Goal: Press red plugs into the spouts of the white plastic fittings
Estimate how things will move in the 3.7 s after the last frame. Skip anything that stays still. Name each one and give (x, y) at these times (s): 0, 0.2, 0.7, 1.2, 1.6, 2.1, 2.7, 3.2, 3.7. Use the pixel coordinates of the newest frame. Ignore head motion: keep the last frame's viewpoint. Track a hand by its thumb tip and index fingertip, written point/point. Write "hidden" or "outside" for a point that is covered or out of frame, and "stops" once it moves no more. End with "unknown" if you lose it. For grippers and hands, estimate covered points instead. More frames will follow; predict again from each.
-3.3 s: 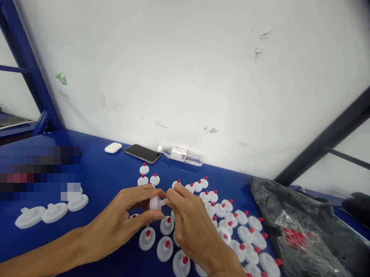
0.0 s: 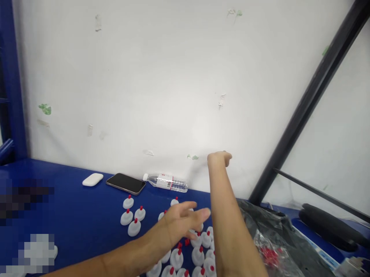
left hand: (207, 210)/(200, 206) (215, 195)/(225, 211) (217, 196)/(223, 205) (214, 199)/(216, 203) (218, 210)/(217, 208) (216, 209)/(215, 206) (201, 187)/(210, 197) (210, 199)/(210, 201) (217, 210)/(212, 202)

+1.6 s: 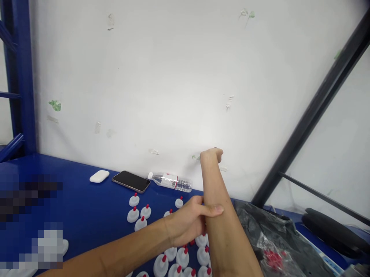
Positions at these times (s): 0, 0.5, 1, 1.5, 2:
left hand: (229, 211)/(227, 210) (227, 210)/(223, 207) (210, 187)/(217, 198) (219, 200)/(217, 202) (228, 212)/(220, 203)
right hand: (217, 148)/(214, 152) (215, 146)/(213, 150) (206, 146)/(205, 149) stops

